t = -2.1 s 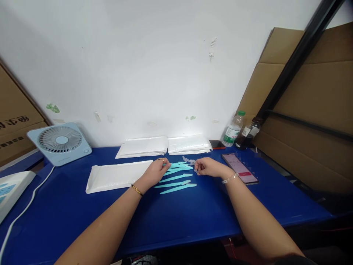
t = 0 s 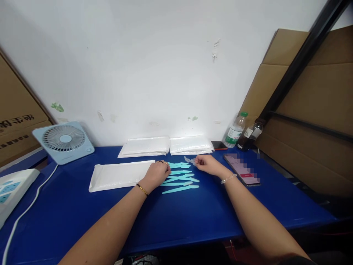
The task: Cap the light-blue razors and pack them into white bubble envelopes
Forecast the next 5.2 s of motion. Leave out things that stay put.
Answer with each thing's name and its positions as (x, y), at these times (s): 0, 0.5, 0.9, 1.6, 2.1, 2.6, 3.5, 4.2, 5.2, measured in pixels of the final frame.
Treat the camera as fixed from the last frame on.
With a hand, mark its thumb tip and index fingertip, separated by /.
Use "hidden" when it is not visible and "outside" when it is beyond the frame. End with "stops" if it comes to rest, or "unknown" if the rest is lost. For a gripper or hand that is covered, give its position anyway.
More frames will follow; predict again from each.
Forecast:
left hand: (169, 171)/(167, 174) (168, 170)/(168, 173) (171, 171)/(170, 169) (171, 170)/(169, 172) (172, 171)/(170, 173) (169, 169)/(169, 168) (168, 164)/(167, 168) (170, 167)/(168, 171) (169, 167)/(171, 164)
right hand: (197, 166)/(197, 166) (193, 169)/(194, 171) (195, 164)/(194, 165) (197, 166)/(197, 167) (193, 171)/(193, 172) (196, 164)/(192, 164) (197, 162)/(196, 163) (192, 167)/(192, 168) (203, 159)/(202, 160)

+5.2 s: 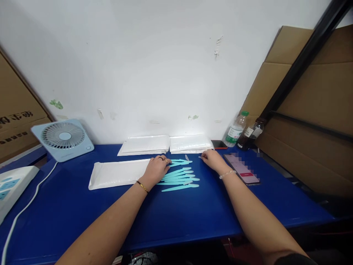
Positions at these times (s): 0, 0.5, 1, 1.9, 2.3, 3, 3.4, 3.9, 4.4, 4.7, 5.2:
left hand: (169, 166)/(171, 163) (170, 168)/(170, 169) (172, 169)/(172, 168) (171, 165)/(172, 165) (170, 166)/(172, 166) (168, 165)/(171, 166) (168, 166)/(173, 167) (179, 191)/(178, 168) (177, 183)/(177, 176) (178, 174)/(174, 171) (174, 172)/(177, 166)
right hand: (204, 158)/(203, 159) (197, 159)/(196, 160) (193, 161)/(193, 163) (191, 161)/(187, 160) (191, 161)/(190, 161) (195, 160)/(195, 161) (189, 163)/(188, 164) (191, 191)/(181, 168) (185, 181)/(181, 176) (183, 173)/(181, 159) (182, 176)/(177, 161)

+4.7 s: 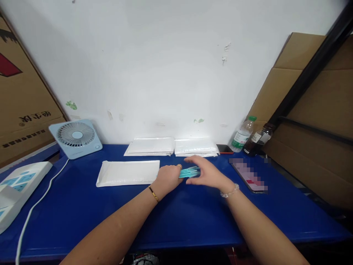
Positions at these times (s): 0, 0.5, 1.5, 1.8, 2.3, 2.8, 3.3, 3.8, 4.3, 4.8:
white bubble envelope: (129, 172) (129, 172) (162, 167) (162, 172) (156, 174) (156, 173) stops
bunch of light-blue razors: (184, 173) (183, 176) (204, 154) (200, 166) (197, 176) (195, 170) (188, 171) (186, 171) stops
left hand: (182, 176)/(179, 173) (179, 175)/(181, 168) (152, 148)/(130, 130) (164, 199)/(180, 168) (167, 189)/(177, 168) (171, 185)/(177, 166) (171, 181)/(174, 161) (171, 182)/(174, 162) stops
right hand: (188, 175)/(186, 162) (186, 179)/(182, 164) (206, 159)/(205, 160) (203, 172)/(204, 173) (207, 177)/(208, 179) (208, 170)/(205, 170) (198, 169)/(196, 170) (196, 168)/(195, 170) (195, 169)/(193, 170) (189, 174)/(184, 171)

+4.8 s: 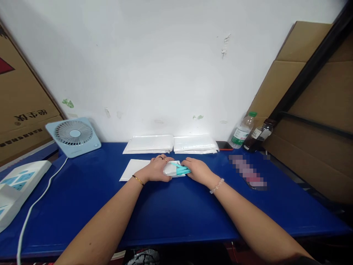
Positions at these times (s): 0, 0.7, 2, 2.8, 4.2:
white bubble envelope: (153, 169) (152, 170) (144, 173) (145, 173) (160, 171)
left hand: (171, 180)/(175, 161) (171, 181)/(175, 161) (175, 185)/(176, 159) (173, 185)/(176, 156) (161, 186)/(165, 159)
right hand: (189, 171)/(183, 168) (188, 168)/(183, 165) (187, 160)/(184, 156) (181, 177)/(177, 167) (193, 171)/(188, 167)

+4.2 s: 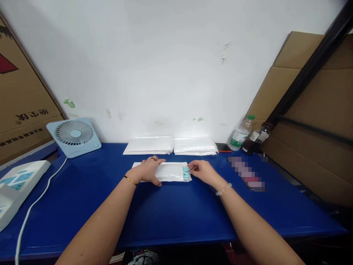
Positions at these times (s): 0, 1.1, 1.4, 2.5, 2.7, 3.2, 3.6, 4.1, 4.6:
white bubble envelope: (161, 172) (161, 172) (157, 172) (187, 162) (183, 174) (185, 150) (197, 144) (195, 142) (195, 142)
white bubble envelope: (149, 144) (149, 144) (149, 144) (149, 144) (149, 144) (149, 144) (149, 144) (152, 143) (160, 155)
left hand: (161, 187)/(166, 160) (161, 187)/(166, 163) (161, 187)/(166, 163) (181, 170)/(184, 165) (182, 172)/(185, 170) (173, 157)/(182, 162) (156, 149)/(161, 151) (149, 147)/(151, 148) (149, 144)/(153, 141)
right hand: (193, 172)/(188, 168) (196, 177)/(182, 179) (195, 176)/(180, 173) (200, 130)/(199, 118) (197, 137)/(199, 125) (203, 141)/(200, 140) (207, 138)/(210, 136) (167, 148)/(166, 151) (184, 183)/(183, 156)

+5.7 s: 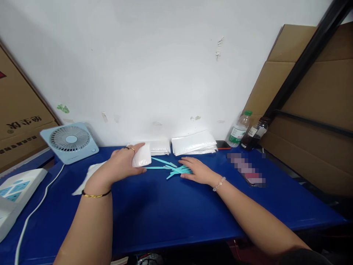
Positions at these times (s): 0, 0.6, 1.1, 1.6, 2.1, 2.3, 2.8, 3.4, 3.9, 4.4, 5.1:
bunch of light-blue razors: (174, 169) (184, 174) (184, 183) stops
left hand: (142, 159)/(138, 146) (165, 166)/(165, 161) (176, 170)/(174, 169) (172, 167)/(170, 161) (178, 170)/(175, 174) (172, 163)/(170, 167) (174, 171)/(171, 173) (173, 165)/(172, 164) (178, 176)/(175, 177) (170, 167)/(170, 166) (170, 166)/(168, 164)
right hand: (184, 176)/(179, 161) (197, 183)/(188, 173) (187, 168)/(187, 169) (193, 163)/(193, 164) (189, 170)/(191, 169) (193, 165)/(195, 165) (185, 172)/(186, 171) (192, 162)/(192, 163) (190, 177)/(193, 176) (193, 167)/(195, 166) (195, 165)/(196, 166)

